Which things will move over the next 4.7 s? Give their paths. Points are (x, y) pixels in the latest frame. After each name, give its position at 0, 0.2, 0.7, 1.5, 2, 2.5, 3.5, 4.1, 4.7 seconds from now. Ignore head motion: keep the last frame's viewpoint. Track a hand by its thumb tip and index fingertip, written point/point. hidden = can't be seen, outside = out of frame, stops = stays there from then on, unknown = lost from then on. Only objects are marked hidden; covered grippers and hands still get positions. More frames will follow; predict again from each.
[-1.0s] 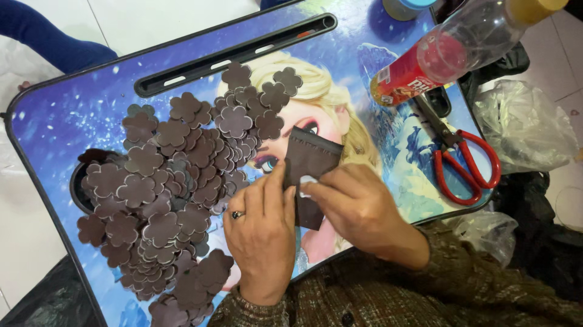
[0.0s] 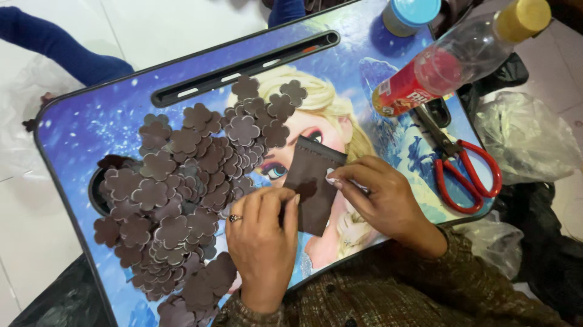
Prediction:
clear plastic bottle with red label and yellow cap: (448, 65) (448, 65) (448, 65) (427, 72) (441, 101) (427, 93) (429, 83) stops
small white cloth wad: (333, 177) (330, 177) (367, 157) (479, 26) (505, 56) (527, 81) (289, 193) (299, 185) (304, 185)
brown leather flower cutout: (307, 188) (279, 223) hidden hidden hidden hidden hidden hidden hidden
brown leather flower cutout: hidden hidden hidden hidden (286, 185) (291, 198) (294, 210) (303, 204) hidden
left hand: (295, 199)/(286, 194) (261, 250)/(251, 246) (217, 226)/(207, 216) (259, 143)/(252, 132) (277, 189)/(271, 179) (284, 195)/(280, 182) (304, 227)/(294, 212) (303, 224)/(298, 205) (305, 231)/(300, 208)
right hand: (338, 183)/(336, 176) (338, 185)/(333, 174) (376, 166)/(366, 148) (481, 47)/(490, 17) (511, 72)/(485, 64) (486, 86)/(525, 63) (308, 211)/(290, 194) (315, 204)/(296, 182) (317, 201)/(301, 185)

